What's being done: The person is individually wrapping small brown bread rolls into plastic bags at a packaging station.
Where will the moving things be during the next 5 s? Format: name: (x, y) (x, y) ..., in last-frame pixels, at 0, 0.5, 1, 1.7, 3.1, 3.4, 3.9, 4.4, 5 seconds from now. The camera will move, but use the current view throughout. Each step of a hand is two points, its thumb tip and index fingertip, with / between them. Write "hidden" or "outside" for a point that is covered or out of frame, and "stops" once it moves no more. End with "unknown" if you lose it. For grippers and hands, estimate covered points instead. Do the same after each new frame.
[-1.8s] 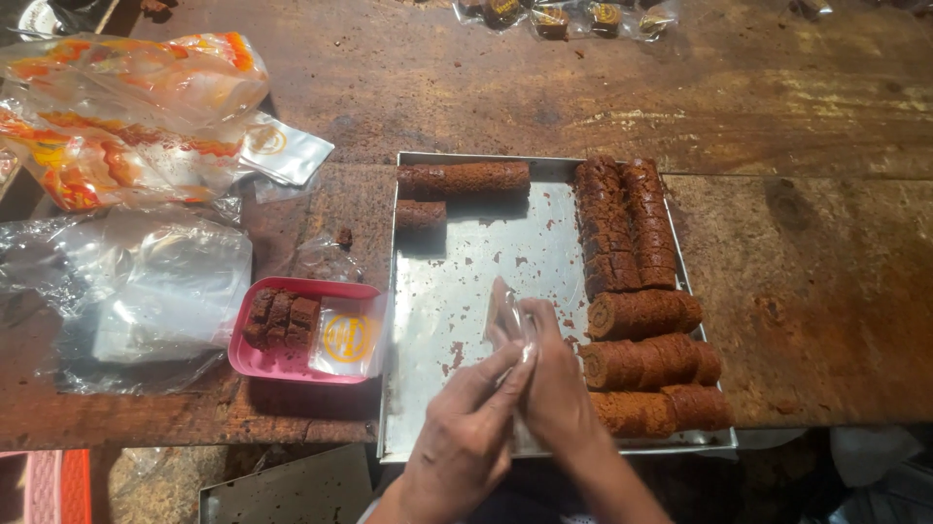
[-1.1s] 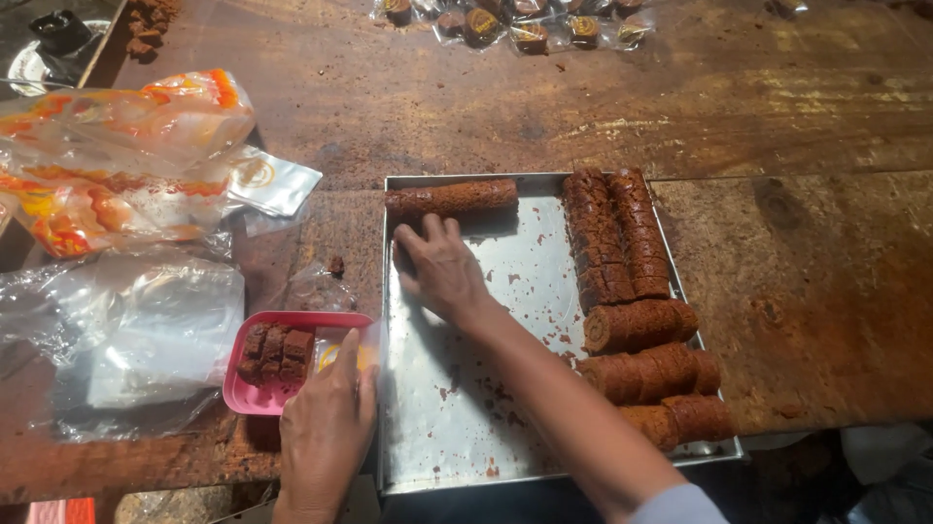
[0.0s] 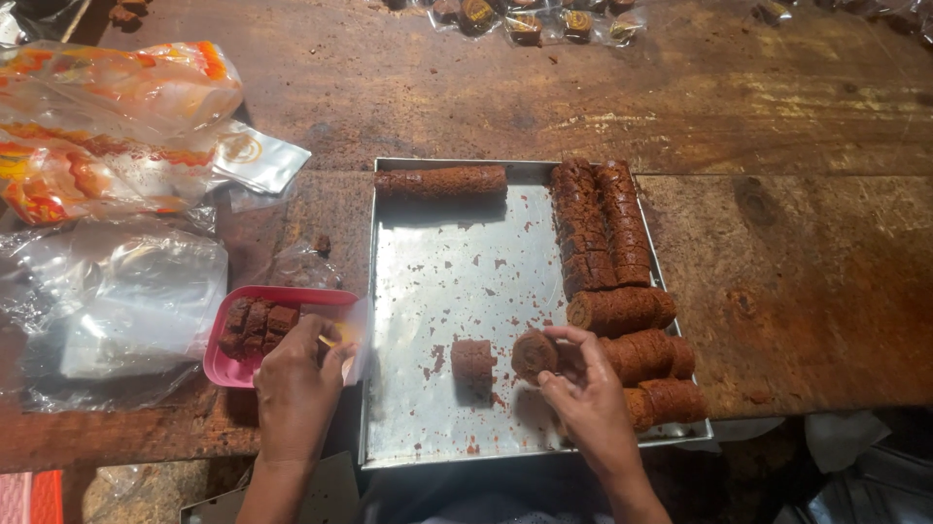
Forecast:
brown spiral roll slice: (534, 355) (502, 362) (502, 373) hidden hidden hidden hidden hidden hidden
brown spiral roll slice: (472, 360) (472, 360) (472, 360) (472, 360) hidden (492, 364) (484, 372) hidden hidden
brown spiral roll slice: (458, 360) (458, 360) (458, 360) (458, 360) (458, 360) (458, 360) (458, 360) (458, 360) (465, 379)
clear bag with yellow logo: (338, 338) (426, 344) (477, 348) hidden hidden hidden hidden hidden hidden
clear bag with yellow logo: hidden (324, 349) (324, 349) (333, 335) (487, 360) hidden hidden hidden hidden
clear bag with yellow logo: hidden hidden hidden hidden (324, 352) (402, 298) (478, 353) hidden hidden
clear bag with yellow logo: hidden hidden hidden hidden hidden (318, 357) (318, 357) (341, 335) (325, 341)
left hand: (353, 350)/(334, 346) (472, 403)/(488, 335) (496, 404)/(505, 331) (350, 353)/(346, 306) (490, 427)/(529, 369) (398, 363)/(417, 302) (510, 417)/(513, 372) (350, 348)/(340, 312) (367, 350)/(374, 337)
right hand: (540, 378)/(545, 335) (501, 390)/(508, 342) (508, 403)/(512, 370) (602, 258)/(584, 239) (472, 388)/(458, 353) (510, 370)/(496, 339) (474, 398)/(475, 350) (549, 251)/(536, 224) (488, 404)/(466, 355)

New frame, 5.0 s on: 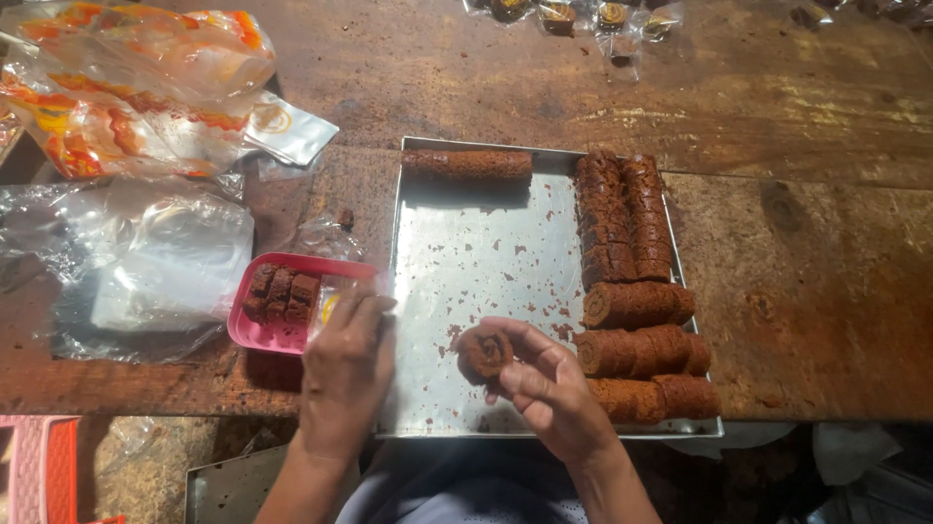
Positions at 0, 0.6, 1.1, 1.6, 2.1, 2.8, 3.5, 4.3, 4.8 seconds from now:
brown spiral roll slice: (525, 166) (525, 166) (525, 166) (536, 226) (534, 321) (527, 358) (597, 248) hidden hidden
brown spiral roll slice: (512, 166) (512, 166) (512, 166) (519, 228) (514, 318) (466, 319) (466, 319) (484, 349) (493, 304)
clear bag with yellow logo: (350, 303) (460, 298) hidden hidden hidden hidden hidden hidden hidden
clear bag with yellow logo: hidden (347, 314) (366, 300) (358, 302) (356, 297) (486, 323) (575, 232) hidden hidden
clear bag with yellow logo: hidden hidden hidden hidden hidden (346, 313) (360, 304) (388, 293) (492, 288)
left hand: (386, 318)/(394, 306) (478, 371)/(498, 311) (380, 316)/(353, 273) (371, 312)/(360, 313) (341, 347)/(378, 298) (501, 378)/(511, 315) (372, 305)/(360, 280) (409, 329)/(418, 300) (483, 364)/(510, 318)
right hand: (505, 376)/(485, 329) (491, 371)/(486, 331) (563, 130)/(577, 90) (518, 245)/(518, 219) (527, 337)/(524, 311) (511, 386)/(558, 354) (608, 239)/(589, 229) (504, 376)/(501, 326) (497, 342)/(496, 300)

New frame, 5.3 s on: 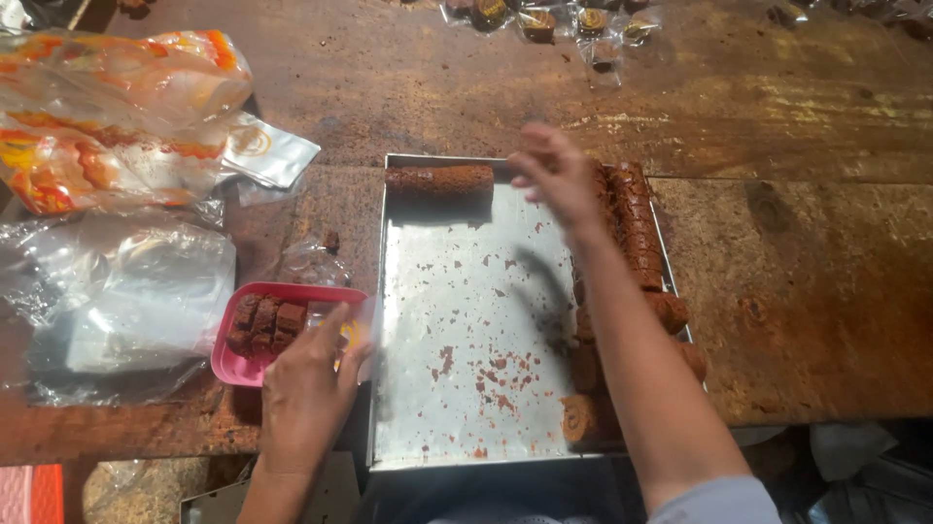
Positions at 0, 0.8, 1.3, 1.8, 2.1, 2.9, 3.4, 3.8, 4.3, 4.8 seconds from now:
brown spiral roll slice: (487, 180) (519, 340) (493, 383) (603, 157) hidden hidden hidden hidden hidden hidden
brown spiral roll slice: (472, 180) (472, 180) (472, 180) (472, 180) (476, 177) (546, 366) (534, 400) (526, 384) hidden hidden
brown spiral roll slice: hidden (410, 183) (410, 183) (410, 183) (410, 183) (410, 183) (410, 183) (410, 183) (410, 183) (446, 270)
brown spiral roll slice: hidden (394, 183) (394, 183) (394, 183) (394, 183) (394, 183) (394, 183) (394, 183) (394, 183) (429, 272)
clear bag with yellow logo: (347, 332) (406, 311) (447, 321) (582, 105) hidden hidden hidden hidden hidden hidden
clear bag with yellow logo: hidden (336, 343) (336, 343) (351, 330) (340, 330) (454, 372) (491, 352) (488, 337) hidden hidden
left hand: (366, 348)/(348, 304) (424, 372)/(441, 325) (462, 402)/(500, 334) (367, 354)/(372, 320) (339, 361)/(349, 326) (433, 383)/(468, 350) (492, 402)/(506, 369) (499, 405)/(531, 356) (343, 359)/(350, 302) (344, 356)/(341, 332)
right hand: (516, 156)/(521, 129) (529, 377)/(525, 300) (518, 413)/(487, 371) (633, 142)/(659, 95) (461, 165)/(488, 162) (569, 395)/(550, 334) (550, 433)/(547, 380) (529, 407)/(520, 365) (561, 135)/(612, 81) (392, 202)/(389, 179)

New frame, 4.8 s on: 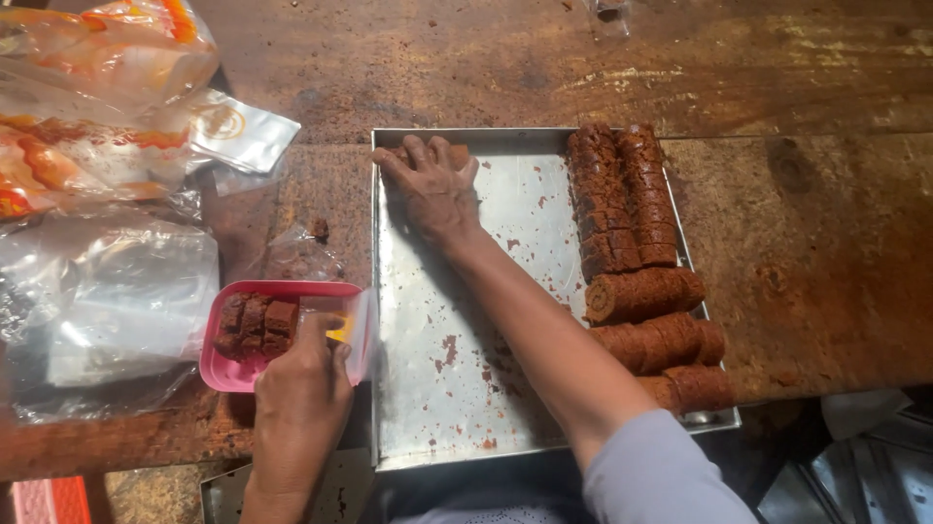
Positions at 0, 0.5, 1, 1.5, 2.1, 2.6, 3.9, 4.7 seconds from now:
brown spiral roll slice: (459, 157) (507, 255) (558, 359) (574, 347) (560, 370) hidden hidden hidden
brown spiral roll slice: (438, 159) (438, 159) (438, 159) (438, 159) (496, 273) (540, 359) (532, 383) (653, 260)
brown spiral roll slice: (439, 246) (499, 376) (504, 410) stops
brown spiral roll slice: (426, 262) (476, 374) stops
clear bag with yellow logo: (338, 325) (343, 332) (344, 339) (421, 317) (551, 369) hidden hidden hidden
clear bag with yellow logo: hidden hidden hidden (328, 358) (328, 358) (343, 335) (486, 382) (634, 260)
clear bag with yellow logo: hidden hidden hidden hidden hidden hidden (325, 360) (348, 335)
left hand: (341, 354)/(336, 329) (330, 349)/(329, 355) (356, 333)/(343, 334) (445, 385)/(468, 328) (547, 450)/(584, 411) (336, 347)/(337, 313) (486, 386)/(490, 377) (359, 335)/(362, 290)
right hand: (382, 183)/(377, 156) (496, 418)/(471, 335) (548, 355)/(545, 330) (607, 376)/(583, 312) (555, 382)/(565, 382) (541, 357)/(548, 348) (549, 438)/(547, 364) (683, 238)/(647, 256)

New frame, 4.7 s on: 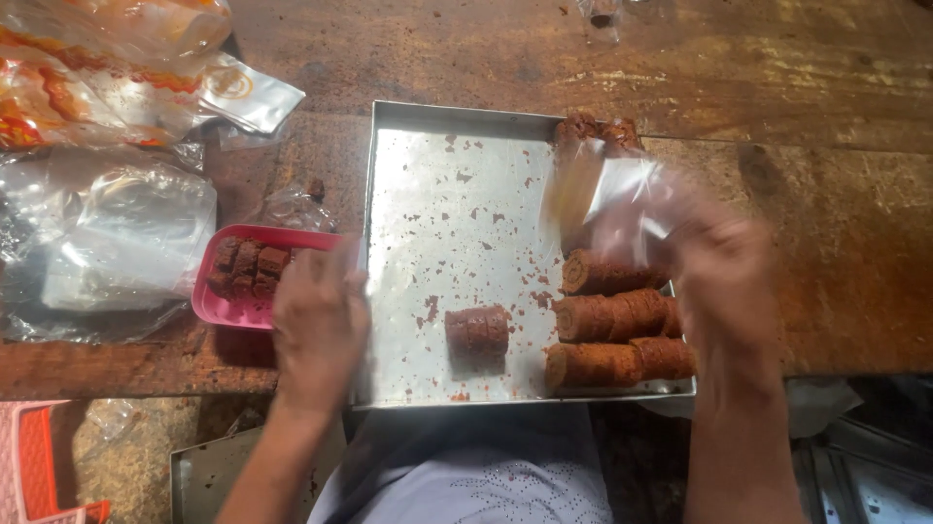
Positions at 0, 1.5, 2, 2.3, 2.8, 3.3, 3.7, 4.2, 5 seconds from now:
brown spiral roll slice: (497, 327) (509, 313) hidden hidden hidden hidden hidden hidden hidden
brown spiral roll slice: (475, 330) (475, 330) (475, 330) (511, 332) (509, 333) hidden hidden hidden hidden
brown spiral roll slice: (455, 332) (455, 332) (455, 332) (455, 332) (455, 332) (455, 332) (455, 332) (482, 339) (498, 338)
clear bag with yellow logo: (343, 274) (507, 298) hidden hidden hidden hidden hidden hidden hidden
clear bag with yellow logo: hidden (320, 291) (326, 277) (332, 288) (444, 268) (506, 354) hidden hidden hidden
clear bag with yellow logo: hidden hidden hidden hidden (318, 296) (318, 296) (325, 280) (326, 290) (454, 293)
left hand: (353, 280)/(359, 236) (523, 383)/(539, 336) (333, 307)/(335, 263) (351, 282)/(334, 275) (476, 345)/(495, 280) (482, 402)/(532, 343) (349, 305)/(338, 258) (332, 296)/(331, 277) (464, 362)/(481, 293)
right hand: (645, 189)/(614, 204) (495, 338)/(519, 265) (543, 320)/(525, 303) (511, 346)/(520, 305) (501, 366)/(530, 332) (525, 384)/(518, 395) (463, 284)/(483, 247) (498, 329)/(495, 298) (487, 372)/(522, 342)

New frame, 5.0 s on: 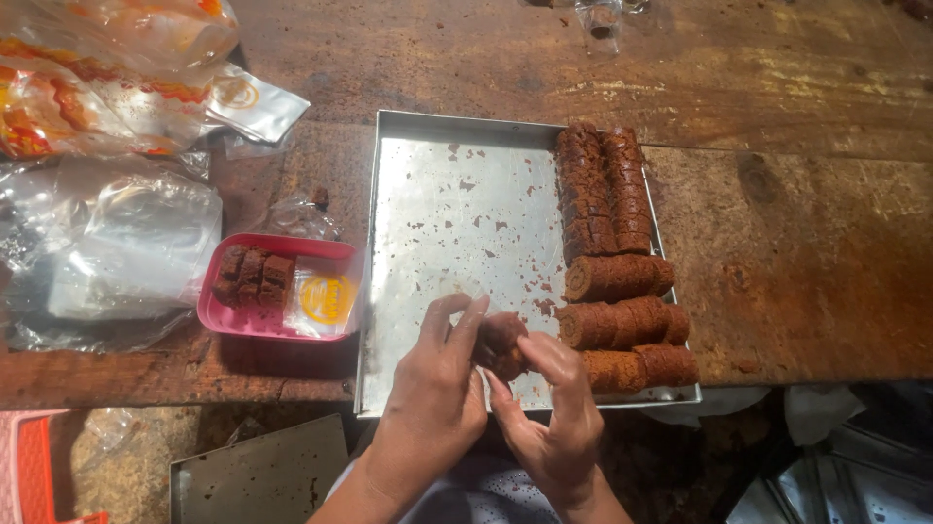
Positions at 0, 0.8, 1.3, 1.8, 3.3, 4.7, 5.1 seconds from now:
brown spiral roll slice: (567, 325) (567, 325) (571, 326) (565, 328) (563, 350) (541, 354) (543, 347)
clear bag with yellow logo: (459, 298) (506, 323) hidden hidden hidden hidden hidden
clear bag with yellow logo: (325, 298) (325, 298) (340, 286) (339, 292) (451, 332) (515, 295) hidden
left hand: (468, 367)/(484, 298) (516, 394)/(547, 353) (345, 305)/(343, 279) (323, 304)/(331, 284) (472, 341)/(479, 322) (520, 366)/(555, 317) (440, 330)/(464, 312)
right hand: (491, 376)/(526, 346) (520, 356)/(497, 304) (571, 320)/(599, 316) (559, 342)/(579, 325) (568, 378)/(573, 324) (529, 374)/(541, 341) (546, 376)/(562, 328)

